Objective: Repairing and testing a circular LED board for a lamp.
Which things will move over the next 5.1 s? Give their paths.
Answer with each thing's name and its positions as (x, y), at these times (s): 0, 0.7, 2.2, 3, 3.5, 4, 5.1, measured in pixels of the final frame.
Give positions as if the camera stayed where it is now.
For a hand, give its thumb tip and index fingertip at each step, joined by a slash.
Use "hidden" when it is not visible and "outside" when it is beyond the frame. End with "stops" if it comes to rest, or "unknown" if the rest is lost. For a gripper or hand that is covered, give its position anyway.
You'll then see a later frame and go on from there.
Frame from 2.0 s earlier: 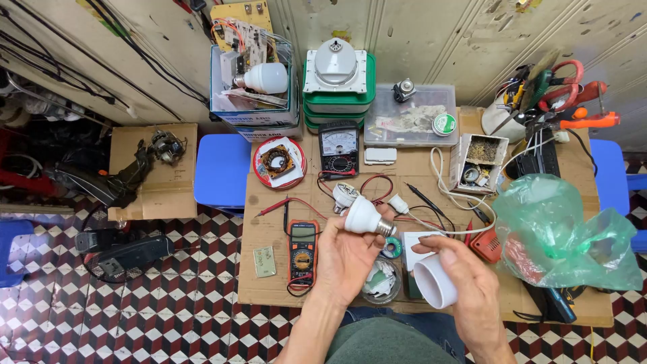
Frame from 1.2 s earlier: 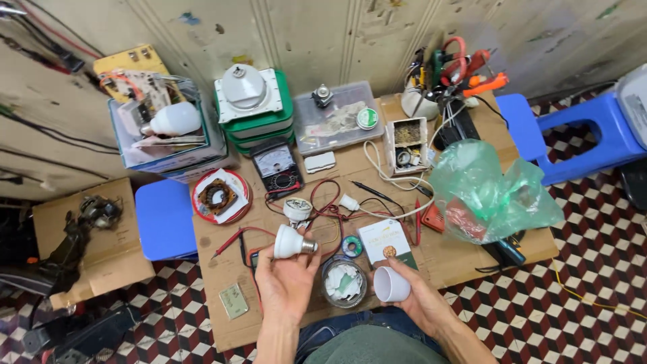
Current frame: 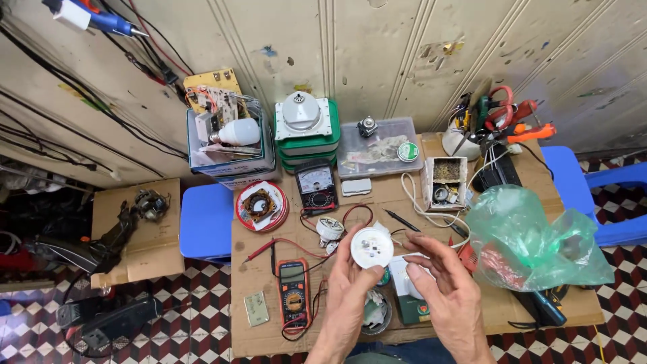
small white LED bulb body with screw base: (371, 248) (380, 251) (382, 265) (380, 263) (384, 267) stops
left hand: (379, 268)/(362, 225) (392, 276)/(361, 225) (392, 289)/(363, 246) (398, 288)/(359, 242) (402, 295)/(362, 246) stops
right hand: (413, 272)/(419, 239) (397, 263)/(397, 229) (388, 273)/(395, 243) (400, 267)/(394, 241) (406, 269)/(399, 249) (406, 275)/(410, 252) (423, 268)/(414, 251)

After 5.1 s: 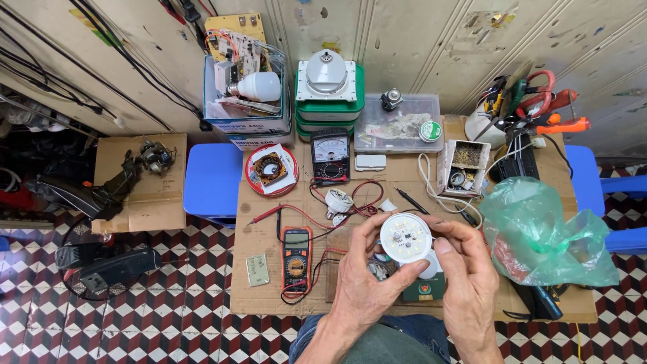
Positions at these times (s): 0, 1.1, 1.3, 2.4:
small white LED bulb body with screw base: (405, 238) (375, 246) (388, 248) (392, 254)
white plastic bulb diffuser cap: (429, 267) (437, 236) (425, 239) (423, 245)
left hand: (423, 268)/(387, 215) (398, 270)/(380, 221) (409, 277)/(394, 225) (419, 282)/(404, 229)
right hand: (445, 243)/(436, 225) (438, 239)/(436, 214) (425, 249)/(421, 218) (431, 245)/(416, 220)

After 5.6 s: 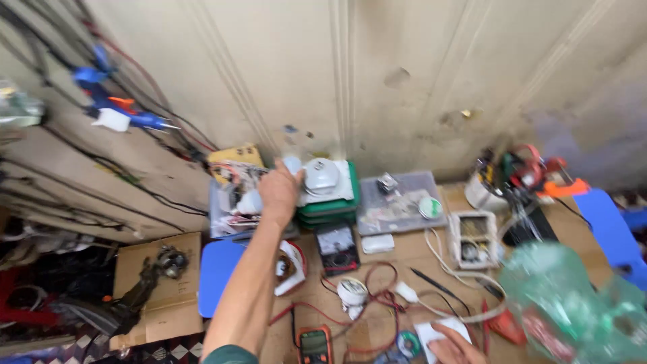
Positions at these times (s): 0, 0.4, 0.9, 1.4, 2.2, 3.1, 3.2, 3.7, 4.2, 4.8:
small white LED bulb body with screw base: (294, 182) (302, 170) stops
white plastic bulb diffuser cap: (291, 165) (300, 153) stops
translucent green plastic bag: (571, 301) (571, 301) (571, 301) (586, 290) outside outside outside outside outside outside
left hand: (300, 172)/(272, 160) (376, 261)/(375, 250) (426, 321)/(418, 302) (511, 313)/(491, 272) (633, 255)/(613, 267) outside outside outside outside outside
right hand: (432, 349)/(428, 331) outside/(457, 362) outside/(537, 361) outside outside (602, 328)/(593, 324) (604, 318)/(603, 313) (637, 309)/(632, 308) outside outside

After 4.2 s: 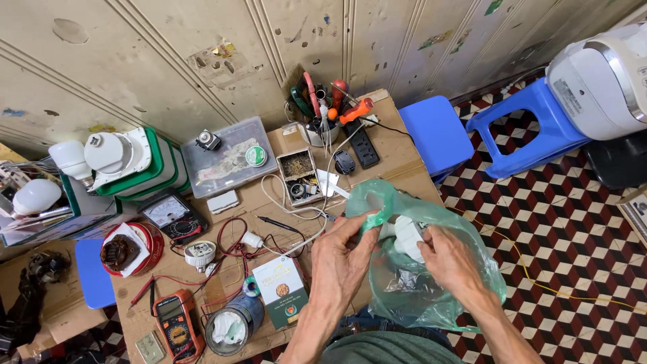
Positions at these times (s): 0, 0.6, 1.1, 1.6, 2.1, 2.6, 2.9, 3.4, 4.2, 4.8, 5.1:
translucent green plastic bag: (425, 258) (398, 243) (396, 248) (370, 243) (358, 237) (342, 226) stops
large white lamp with circular LED board: (407, 238) (397, 232) (397, 227) (346, 295) outside outside outside outside outside outside outside
left hand: (374, 230)/(374, 213) (401, 272)/(399, 258) (369, 258)/(368, 241) (375, 306)/(344, 241) (354, 351)/(303, 276) (322, 345)/(239, 293) (274, 344)/(235, 288) (223, 316)/(224, 272) (228, 312)/(213, 269) (227, 311)/(219, 275) (223, 315)/(210, 277)
right hand: (421, 246)/(424, 246) (411, 234)/(416, 235) (413, 229)/(418, 230) (382, 287)/(393, 284) (382, 251)/(377, 240) (322, 255)/(298, 249) (301, 254)/(282, 246) (273, 258)/(264, 245) (269, 253)/(261, 237) (252, 265)/(247, 248) (258, 264)/(249, 246)

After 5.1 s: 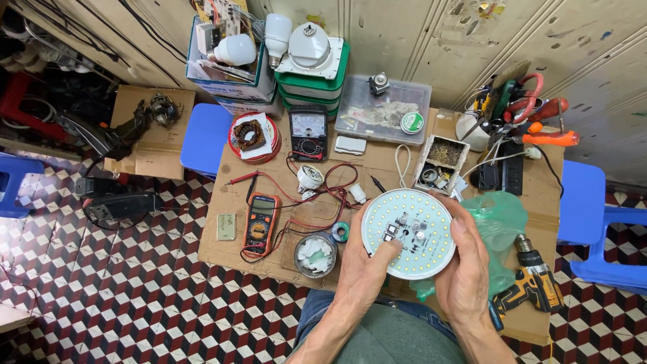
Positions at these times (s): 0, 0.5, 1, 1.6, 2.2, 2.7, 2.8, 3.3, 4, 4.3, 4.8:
left hand: (394, 244)/(380, 204) (401, 251)/(381, 200) (407, 249)/(378, 199) (404, 253)/(377, 198) (402, 249)/(377, 199) (405, 245)/(379, 199) (404, 245)/(378, 199) (397, 242)/(378, 199) stops
right hand: (460, 220)/(437, 199) (467, 217)/(442, 196) (472, 214)/(444, 195) (472, 212)/(444, 194) (470, 214)/(442, 197) (465, 218)/(439, 196) (465, 218)/(439, 197) (460, 219)/(437, 198) (456, 217)/(433, 200) (459, 216)/(434, 199) (462, 214)/(435, 199)

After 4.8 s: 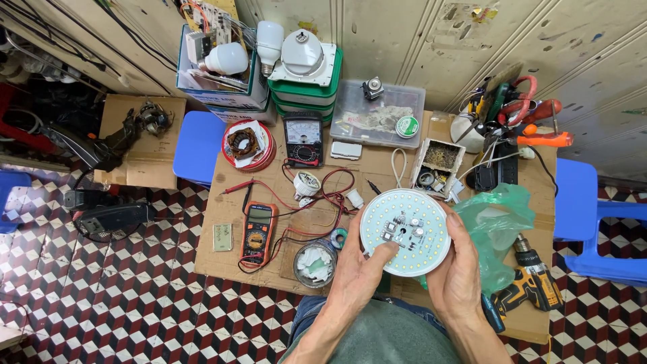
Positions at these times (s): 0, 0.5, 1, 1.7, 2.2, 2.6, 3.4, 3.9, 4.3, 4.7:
large white lamp with circular LED board: (405, 232) (401, 230) (400, 230) (391, 217) (399, 219) (399, 218) (403, 221) (403, 223) (392, 217) (304, 207)
left hand: (392, 245)/(375, 205) (383, 241)/(384, 218) (377, 237)/(396, 227) (382, 233)/(357, 203) (393, 238)/(354, 199) (391, 237)/(356, 201) (395, 241)/(361, 199) (396, 243)/(365, 201) (371, 238)/(359, 204) (289, 233)/(297, 216)
right hand: (457, 217)/(430, 201) (446, 224)/(434, 201) (424, 240)/(432, 203) (434, 219)/(425, 197) (426, 217)/(428, 197) (423, 218)/(429, 195) (421, 223)/(435, 196) (416, 222)/(436, 198) (442, 208)/(423, 194) (432, 221)/(415, 210)

